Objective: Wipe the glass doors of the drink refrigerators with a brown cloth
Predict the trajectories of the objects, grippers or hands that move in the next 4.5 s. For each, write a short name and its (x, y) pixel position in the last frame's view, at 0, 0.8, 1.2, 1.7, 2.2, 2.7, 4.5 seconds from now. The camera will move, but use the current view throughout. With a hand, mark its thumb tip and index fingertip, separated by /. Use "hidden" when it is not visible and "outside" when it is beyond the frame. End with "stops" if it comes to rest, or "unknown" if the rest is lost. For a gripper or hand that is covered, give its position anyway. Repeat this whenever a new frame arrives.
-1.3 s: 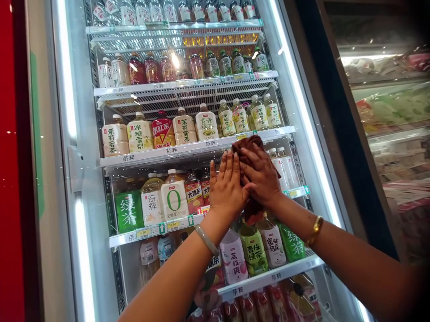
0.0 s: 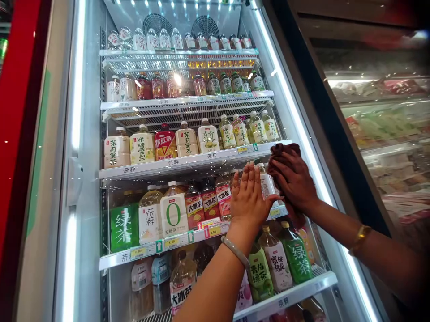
brown cloth: (287, 175) (287, 189) (293, 191) (315, 184) (311, 182) (312, 160) (317, 143)
left hand: (276, 194)/(257, 167) (277, 195)/(262, 167) (286, 192)/(270, 166) (309, 186)/(297, 159) (309, 187)/(302, 159) (310, 186)/(299, 159) (307, 166)/(292, 156)
right hand: (277, 174)/(272, 162) (277, 196)/(269, 185) (283, 196)/(275, 185) (301, 184)/(295, 174) (299, 184)/(293, 172) (305, 157)/(301, 146) (312, 154)/(307, 134)

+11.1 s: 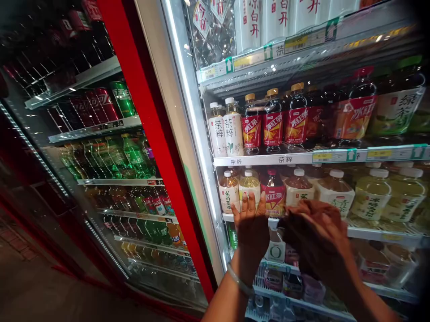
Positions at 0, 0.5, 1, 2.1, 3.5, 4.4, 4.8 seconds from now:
brown cloth: (306, 233) (285, 223) hidden (271, 172) (343, 143) (398, 135) outside
left hand: (262, 215)/(264, 197) (249, 211)/(249, 193) (239, 211)/(239, 192) (217, 188)/(214, 172) (269, 161)/(271, 134) (334, 145)/(360, 106) (351, 148)/(400, 107)
right hand: (299, 232)/(284, 221) (286, 225)/(271, 216) unknown

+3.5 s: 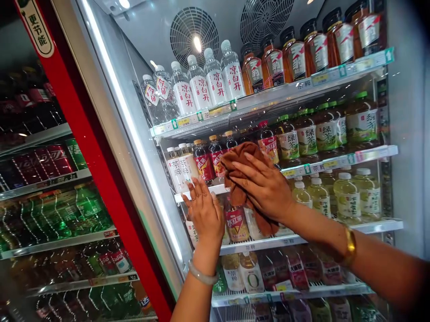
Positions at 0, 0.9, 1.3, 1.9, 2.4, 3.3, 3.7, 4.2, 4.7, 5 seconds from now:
brown cloth: (249, 179) (274, 171) (309, 170) (313, 163) (330, 155) (386, 162) outside outside outside outside
left hand: (212, 196)/(203, 179) (249, 179)/(246, 157) (260, 179)/(264, 157) (271, 173)/(275, 148) (282, 175)/(293, 150) (341, 157)/(354, 129) (370, 159)/(390, 130) (426, 132)/outside outside/(429, 95) (403, 82)/(393, 48)
right hand: (242, 190)/(229, 184) (268, 181)/(256, 174) (297, 176)/(286, 169) (313, 167)/(300, 151) (324, 159)/(313, 143) (371, 165)/(355, 162) (424, 146)/(407, 136) outside/(417, 107) (429, 102)/(428, 79) (416, 78)/(402, 62)

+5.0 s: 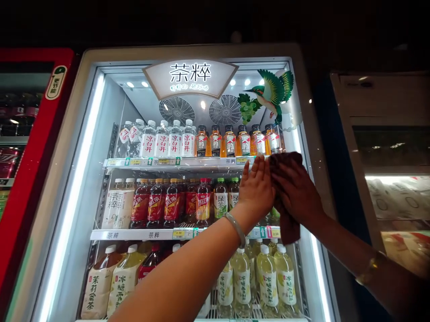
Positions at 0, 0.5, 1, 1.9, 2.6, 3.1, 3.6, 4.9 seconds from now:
brown cloth: (286, 188) (277, 172) (264, 168) (230, 162) (223, 150) (209, 149) (195, 148) hidden
left hand: (274, 185)/(268, 163) (265, 175)/(264, 157) (244, 165)/(243, 145) (210, 154)/(210, 135) (188, 158)/(191, 139) (174, 156)/(181, 139) (163, 157)/(172, 139) (136, 158)/(145, 140)
right hand: (281, 185)/(272, 172) (270, 167)/(266, 155) (255, 171)/(249, 160) (218, 159)/(217, 151) (209, 150)/(213, 130) unknown

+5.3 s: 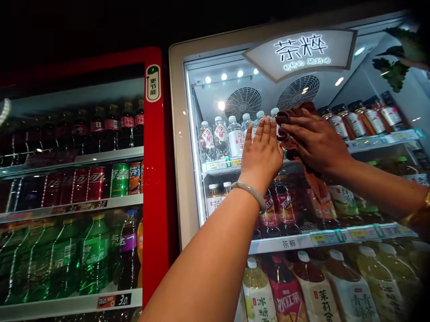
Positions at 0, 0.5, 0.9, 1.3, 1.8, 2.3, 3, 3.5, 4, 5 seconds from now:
brown cloth: (304, 141) (297, 138) (303, 145) (299, 136) (295, 144) (285, 137) (226, 145) (200, 160) (190, 150) (191, 138)
left hand: (277, 143)/(275, 121) (271, 141)/(263, 120) (271, 141)/(262, 120) (267, 142)/(257, 122) (262, 144)/(255, 126) (238, 151)/(237, 132) (203, 147)/(206, 131) (173, 150)/(174, 130) (168, 162)/(168, 139) (167, 163)/(166, 141)
right hand: (287, 133)/(278, 122) (282, 141)/(270, 130) (288, 143)/(276, 130) (282, 136)/(268, 126) (280, 140)/(265, 131) (265, 136)/(253, 127) (213, 140)/(203, 130) (186, 157)/(175, 148) (176, 147)/(172, 140) (177, 137)/(166, 134)

